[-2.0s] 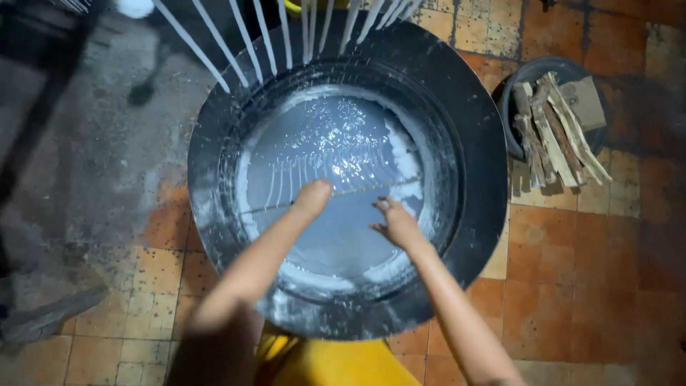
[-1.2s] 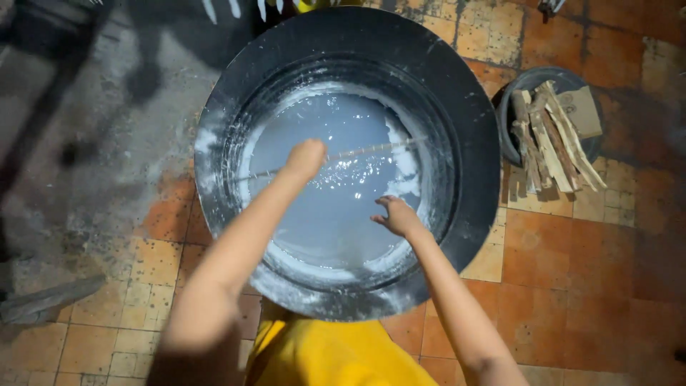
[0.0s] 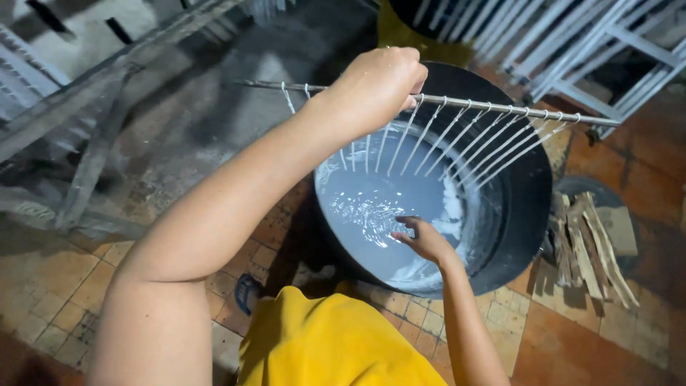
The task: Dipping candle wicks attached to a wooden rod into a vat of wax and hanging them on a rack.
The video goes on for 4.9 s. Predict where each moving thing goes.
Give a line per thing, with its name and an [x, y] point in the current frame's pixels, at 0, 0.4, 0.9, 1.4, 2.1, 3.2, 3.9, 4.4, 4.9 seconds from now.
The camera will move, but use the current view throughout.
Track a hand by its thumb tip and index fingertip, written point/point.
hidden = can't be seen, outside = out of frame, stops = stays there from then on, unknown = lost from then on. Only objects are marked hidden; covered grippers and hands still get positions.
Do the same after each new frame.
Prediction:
thin dark rod with waxed wicks: [429, 100] [196, 60] outside outside outside [44, 40] outside hidden hidden
left hand: [412, 103]/[389, 102] [195, 61]/[178, 52] outside outside outside [48, 47]/[51, 55] outside outside outside
right hand: [390, 234]/[395, 221] [257, 221]/[260, 206] [180, 203]/[186, 193] [182, 101]/[190, 101] [148, 82]/[153, 82] [131, 93]/[138, 91] [52, 55]/[61, 56] outside outside

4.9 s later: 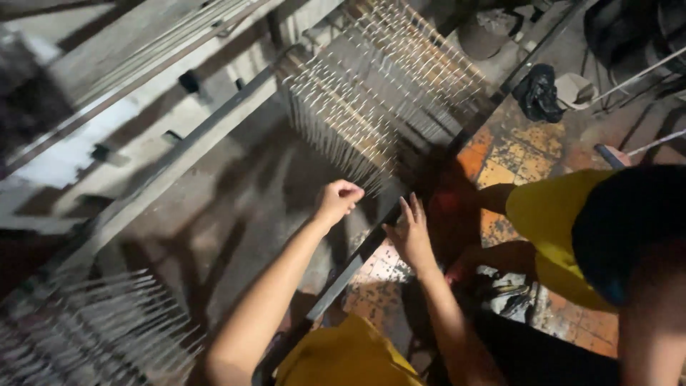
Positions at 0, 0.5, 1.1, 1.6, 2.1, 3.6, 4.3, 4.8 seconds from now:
light wooden rod with wicks: [338, 139] [342, 132] [299, 187] outside outside outside outside outside
left hand: [362, 194]/[358, 192] [367, 152]/[359, 155] [312, 204]/[305, 202] outside outside outside outside outside
right hand: [384, 227]/[401, 198] [384, 207]/[410, 179] [407, 233]/[436, 209] outside outside outside outside outside

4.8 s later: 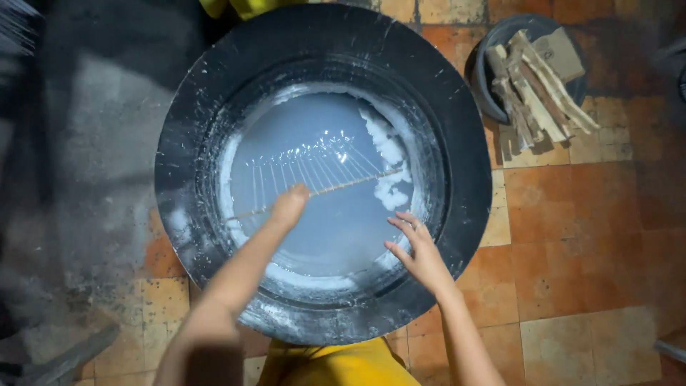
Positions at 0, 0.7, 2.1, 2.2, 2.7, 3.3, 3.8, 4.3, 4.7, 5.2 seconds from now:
light wooden rod with wicks: [313, 194] [316, 197] [311, 160] [308, 159] [319, 228] [327, 265] [307, 264] [307, 290] [318, 289] [335, 277]
left hand: [305, 198]/[302, 198] [300, 205]/[308, 200] [300, 167]/[296, 163] [297, 164]/[294, 165] [308, 229]/[304, 231] [350, 277]/[345, 258] [397, 264]/[392, 248] [174, 351]/[164, 298] [176, 335]/[175, 303] [357, 277]/[350, 266]
right hand: [386, 246]/[387, 221] [364, 244]/[361, 228] [400, 214]/[401, 188] [422, 193]/[424, 163] [459, 229]/[458, 213] [477, 262]/[480, 250] [452, 272]/[452, 259] [452, 273]/[451, 257] [460, 267]/[457, 254] [459, 281]/[455, 272]

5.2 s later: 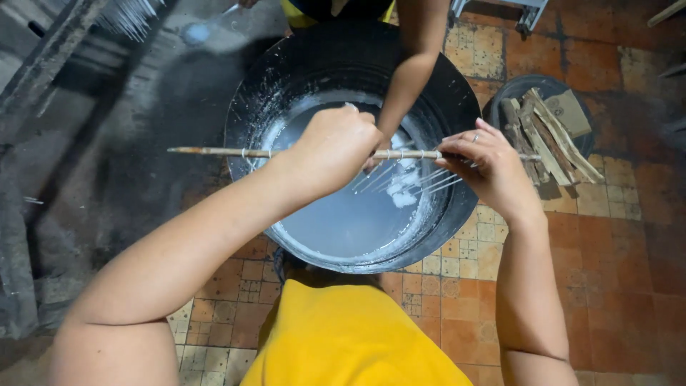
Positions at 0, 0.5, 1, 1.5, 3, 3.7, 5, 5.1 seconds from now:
light wooden rod with wicks: [354, 153] [342, 156] [334, 167] [336, 188] [334, 101] [339, 124] [355, 168] [358, 172]
left hand: [368, 161]/[365, 150] [356, 158]/[355, 156] [338, 165]/[339, 167] [332, 186]/[337, 185] [333, 95]/[334, 98] [365, 135]/[358, 121] [371, 179]/[363, 168] [379, 182]/[362, 172]
right hand: [441, 162]/[438, 152] [427, 174]/[426, 151] [387, 201]/[385, 191] [369, 207]/[367, 199] [424, 143]/[424, 121] [434, 130]/[427, 120] [444, 177]/[439, 166] [440, 185]/[438, 163]

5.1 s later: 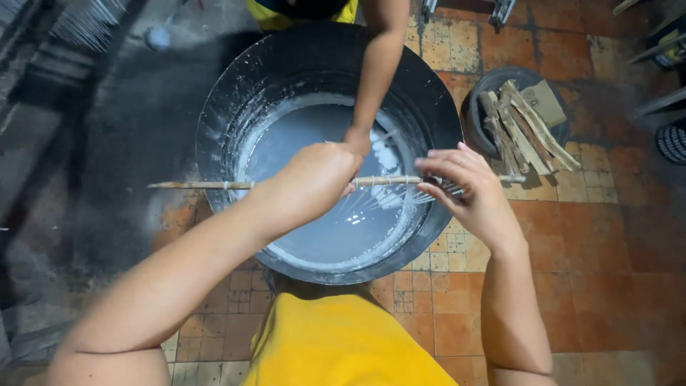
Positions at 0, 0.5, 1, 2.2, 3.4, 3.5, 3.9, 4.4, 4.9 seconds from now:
light wooden rod with wicks: [337, 181] [318, 159] [316, 187] [311, 144] [316, 156] [315, 158] [318, 149] [311, 146] [319, 189]
left hand: [358, 189]/[341, 179] [324, 157]/[323, 157] [309, 188]/[316, 184] [305, 143]/[313, 145] [328, 161]/[323, 152] [328, 163]/[325, 155] [327, 157]/[322, 150] [313, 145]/[315, 145] [316, 191]/[322, 190]
right hand: [419, 189]/[416, 167] [389, 215]/[386, 193] [353, 213]/[348, 201] [350, 229]/[344, 219] [408, 161]/[395, 148] [410, 162]/[395, 150] [403, 172]/[405, 137] [361, 233]/[359, 212] [351, 214]/[349, 201]

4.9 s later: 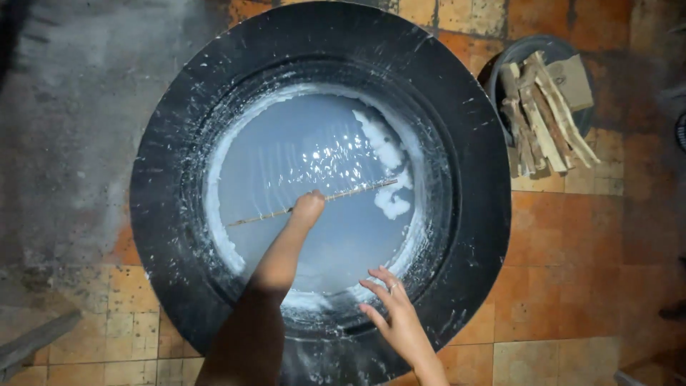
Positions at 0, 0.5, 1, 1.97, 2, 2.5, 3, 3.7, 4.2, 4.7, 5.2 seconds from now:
light wooden rod with wicks: [312, 203] [307, 203] [318, 218] outside outside outside outside [328, 296] [298, 175] [304, 201] [306, 204]
left hand: [309, 204]/[316, 203] [302, 204]/[310, 202] [322, 218]/[321, 226] outside outside outside outside [332, 277]/[322, 280] [309, 171]/[301, 171] [302, 201]/[307, 197] [299, 207]/[306, 200]
right hand: [362, 306]/[359, 284] [365, 314]/[360, 293] [453, 317]/[459, 291] outside outside outside outside [441, 348]/[443, 324] [382, 314]/[382, 302] [351, 291]/[344, 284] [351, 314]/[345, 308]

